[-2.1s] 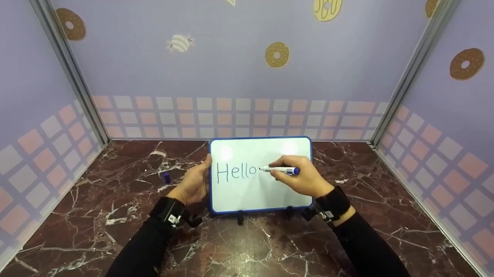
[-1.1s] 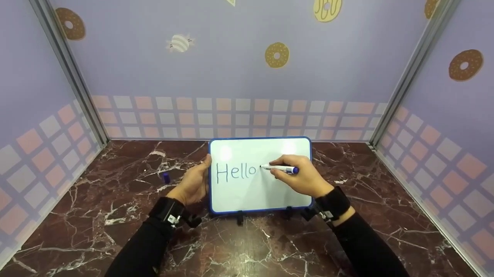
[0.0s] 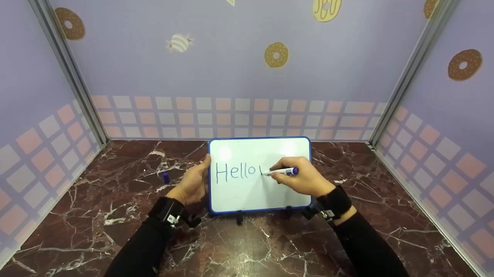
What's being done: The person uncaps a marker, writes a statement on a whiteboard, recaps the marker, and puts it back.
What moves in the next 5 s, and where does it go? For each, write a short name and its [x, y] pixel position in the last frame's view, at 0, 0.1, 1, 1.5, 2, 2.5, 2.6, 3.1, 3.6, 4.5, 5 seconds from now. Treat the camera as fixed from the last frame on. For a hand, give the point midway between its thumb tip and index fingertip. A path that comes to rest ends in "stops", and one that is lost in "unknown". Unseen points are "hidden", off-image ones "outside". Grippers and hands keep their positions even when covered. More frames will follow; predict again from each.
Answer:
white marker with blue end: [281, 172] [281, 172] [283, 167] [283, 166] [282, 167] [282, 170] [282, 170] [283, 170] [284, 166] [285, 165] [290, 164]
right hand: [268, 171] [268, 172] [270, 165] [270, 164] [270, 166] [270, 169] [270, 170] [270, 170] [272, 165] [273, 164] [278, 163]

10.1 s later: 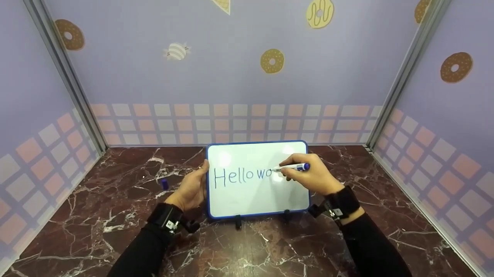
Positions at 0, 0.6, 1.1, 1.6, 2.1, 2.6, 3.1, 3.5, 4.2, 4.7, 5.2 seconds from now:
right hand: [278, 167] [282, 167] [281, 167] [282, 168] [280, 173] [280, 173] [281, 170] [282, 168] [285, 166] [283, 167] [287, 165]

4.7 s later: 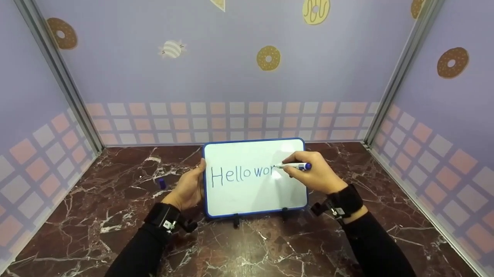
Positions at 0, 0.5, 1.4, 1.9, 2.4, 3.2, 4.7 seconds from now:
white marker with blue end: [293, 165] [296, 164] [296, 164] [295, 166] [295, 168] [296, 168] [303, 162]
right hand: [281, 165] [285, 163] [284, 162] [284, 165] [283, 168] [285, 169] [292, 160]

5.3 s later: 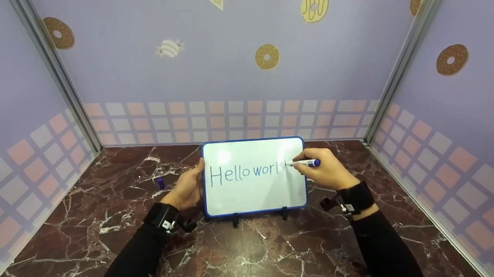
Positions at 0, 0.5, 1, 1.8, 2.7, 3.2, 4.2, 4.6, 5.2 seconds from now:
right hand: [291, 163] [290, 166] [288, 169] [288, 165] [292, 166] [293, 165] [298, 157] stops

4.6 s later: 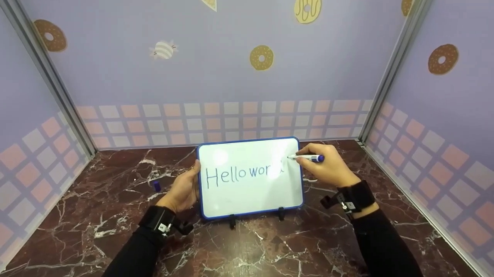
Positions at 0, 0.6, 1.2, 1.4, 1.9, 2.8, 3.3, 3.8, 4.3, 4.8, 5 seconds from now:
left hand: [205, 159] [205, 159] [205, 159] [205, 159] [204, 159] [205, 158] [205, 158] [205, 159] [204, 158] [198, 156] [186, 150]
right hand: [294, 155] [294, 156] [294, 161] [294, 162] [294, 163] [294, 166] [294, 166] [294, 166] [293, 166] [289, 162] [289, 160]

